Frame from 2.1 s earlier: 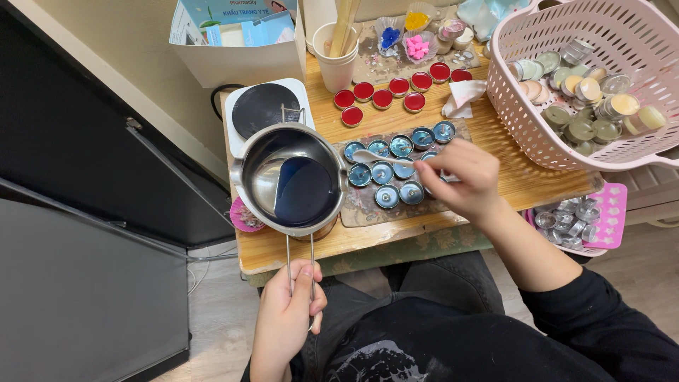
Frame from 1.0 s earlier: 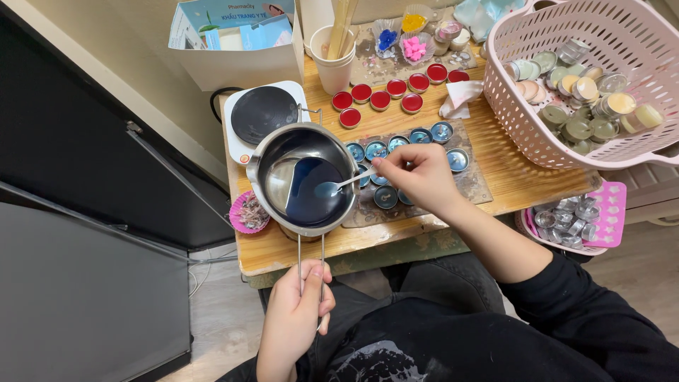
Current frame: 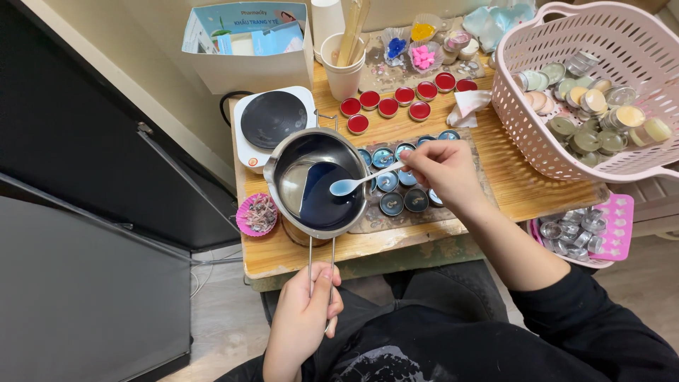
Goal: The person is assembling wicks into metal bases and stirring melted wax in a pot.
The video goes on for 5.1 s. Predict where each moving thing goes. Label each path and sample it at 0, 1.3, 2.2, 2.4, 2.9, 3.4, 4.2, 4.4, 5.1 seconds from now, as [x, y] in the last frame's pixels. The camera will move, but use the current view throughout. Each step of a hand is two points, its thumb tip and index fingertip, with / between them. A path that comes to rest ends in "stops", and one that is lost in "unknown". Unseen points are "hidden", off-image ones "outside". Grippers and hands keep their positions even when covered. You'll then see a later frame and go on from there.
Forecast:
steel melting pot with wire handle: [319, 184] [316, 180] [317, 179] [319, 179] [326, 179] [329, 179] stops
white plastic spoon: [369, 177] [419, 166] [414, 175] [419, 168] [379, 171] [365, 180] [375, 175] [381, 171] [444, 159]
right hand: [404, 154]/[408, 170] [458, 154]/[461, 170] [449, 176]/[456, 177] [453, 171]/[460, 173] [415, 170]/[421, 173] [398, 165]/[400, 176] [411, 153]/[412, 168] [420, 150]/[421, 165] [490, 144]/[488, 159]

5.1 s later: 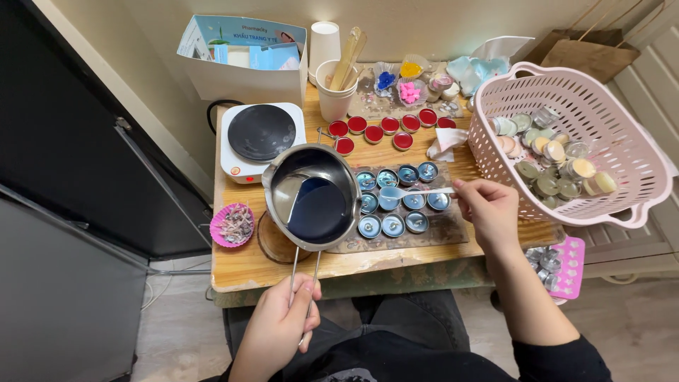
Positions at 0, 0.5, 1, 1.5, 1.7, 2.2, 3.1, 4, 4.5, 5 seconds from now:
steel melting pot with wire handle: [312, 197] [312, 196] [315, 200] [327, 199] [326, 202] [328, 203] [342, 205] [336, 206] [336, 205] [343, 206]
white plastic spoon: [417, 192] [418, 198] [414, 200] [405, 189] [405, 185] [367, 204] [383, 207] [445, 208] [448, 212] [424, 204]
left hand: [310, 285]/[318, 301] [309, 286]/[316, 300] [312, 287]/[320, 302] [322, 288]/[330, 300] [319, 289]/[327, 303] [321, 291]/[328, 306] [332, 289]/[339, 306] [328, 291]/[333, 307] [325, 290]/[331, 307] [332, 289]/[338, 306]
right hand: [458, 183]/[455, 195] [453, 198]/[456, 205] [446, 206]/[453, 212] [440, 194]/[446, 202] [442, 192]/[447, 203] [399, 202]/[403, 210] [423, 195]/[421, 210] [485, 207]/[480, 218] [483, 221]/[488, 228] [465, 214]/[468, 222]

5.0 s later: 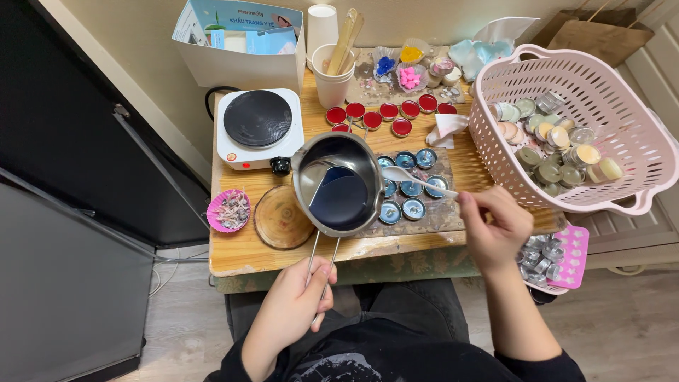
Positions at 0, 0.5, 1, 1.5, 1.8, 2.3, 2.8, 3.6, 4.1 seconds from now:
steel melting pot with wire handle: [337, 185] [349, 182] [361, 179] [377, 173] [382, 173] [376, 167] [367, 168] [359, 171] [344, 177]
white plastic spoon: [420, 183] [388, 188] [387, 194] [422, 187] [437, 185] [462, 187] [472, 190] [465, 184] [395, 183]
left hand: [326, 268]/[333, 284] [335, 266]/[342, 281] [346, 261]/[352, 278] [359, 254]/[364, 269] [364, 252]/[368, 268] [359, 248]/[364, 264] [351, 250]/[355, 266] [342, 253]/[347, 268] [330, 262]/[336, 277]
right hand: [462, 191]/[464, 199] [425, 188]/[427, 198] [425, 184]/[423, 200] [465, 182]/[459, 195] [481, 182]/[474, 195] [508, 188]/[501, 198] [510, 200]/[505, 212] [498, 202]/[501, 210] [433, 187]/[435, 194]

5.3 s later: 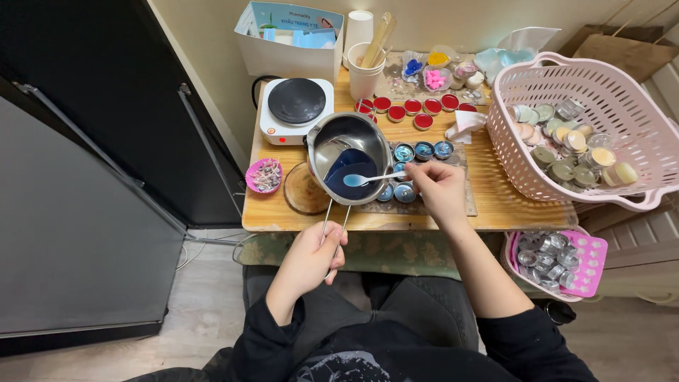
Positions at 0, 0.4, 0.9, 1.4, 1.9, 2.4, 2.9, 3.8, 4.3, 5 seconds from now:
steel melting pot with wire handle: [348, 159] [347, 160] [343, 165] [338, 168] [329, 162] [327, 141] [335, 134] [332, 125] stops
white plastic spoon: [376, 177] [373, 179] [371, 183] [382, 179] [414, 177] [419, 175] [414, 182] [409, 154] [411, 159] [415, 143]
left hand: [339, 231]/[344, 244] [338, 233]/[343, 245] [334, 238]/[340, 251] [330, 241]/[335, 254] [322, 237]/[327, 250] [318, 219]/[323, 232] [319, 207]/[323, 220] [316, 194]/[321, 208] [320, 193]/[326, 206] [318, 197]/[322, 210]
right hand: [408, 166]/[408, 179] [405, 167]/[406, 183] [404, 170]/[403, 184] [419, 167]/[417, 181] [451, 168]/[448, 182] [454, 172]/[455, 180] [444, 179]/[448, 183] [440, 153]/[444, 158] [444, 156]/[448, 163] [456, 139]/[454, 151]

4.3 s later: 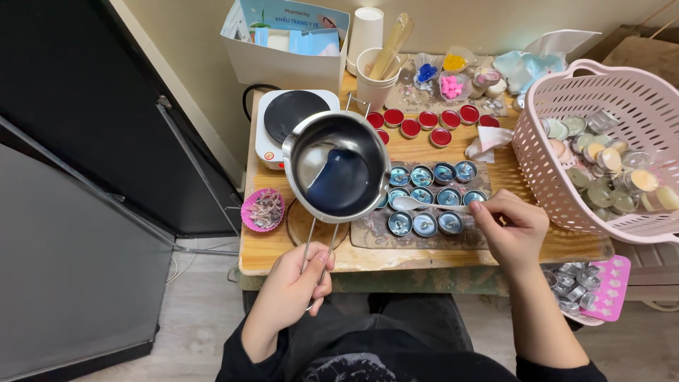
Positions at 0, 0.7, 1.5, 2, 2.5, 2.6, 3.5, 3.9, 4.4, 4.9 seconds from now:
steel melting pot with wire handle: [336, 167] [335, 172] [341, 140] [344, 111] [331, 127] [334, 139] [335, 209] [337, 205] [345, 204] [350, 205]
white plastic spoon: [431, 206] [436, 188] [385, 137] [381, 108] [394, 127] [394, 144] [378, 225] [368, 220] [378, 219] [408, 211]
left hand: [324, 254]/[331, 269] [321, 260]/[327, 276] [322, 232]/[326, 249] [325, 205]/[332, 225] [319, 232]/[328, 251] [322, 246]/[329, 265] [326, 304]/[334, 321] [329, 300]/[337, 317] [336, 300]/[343, 315] [342, 300]/[349, 315]
right hand: [473, 206]/[477, 214] [488, 187]/[484, 200] [426, 135]/[432, 142] [424, 104]/[431, 111] [444, 127]/[451, 136] [442, 148]/[447, 157] [417, 214]/[425, 220] [409, 200]/[410, 216] [424, 200]/[422, 218] [459, 198]/[456, 216]

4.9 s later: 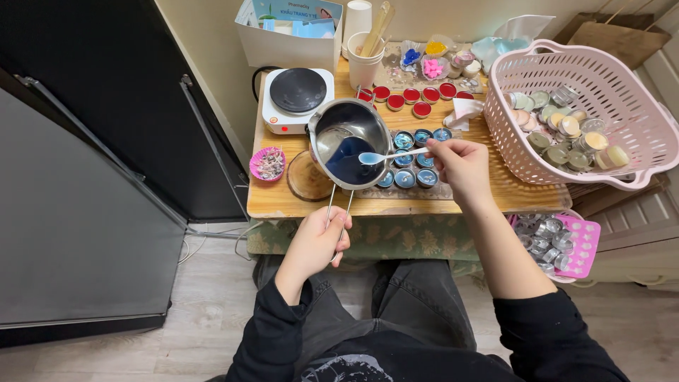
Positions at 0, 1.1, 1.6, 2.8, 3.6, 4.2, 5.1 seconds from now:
steel melting pot with wire handle: [349, 144] [337, 140] [338, 141] [361, 145] [367, 147] [359, 146] [354, 145]
white plastic spoon: [394, 155] [437, 169] [437, 171] [392, 158] [405, 160] [444, 163] [455, 181]
right hand: [430, 142]/[429, 157] [474, 165]/[471, 174] [469, 172]/[474, 177] [423, 147]/[425, 160] [441, 149]/[439, 163] [485, 157]/[479, 171] [482, 188]/[488, 193]

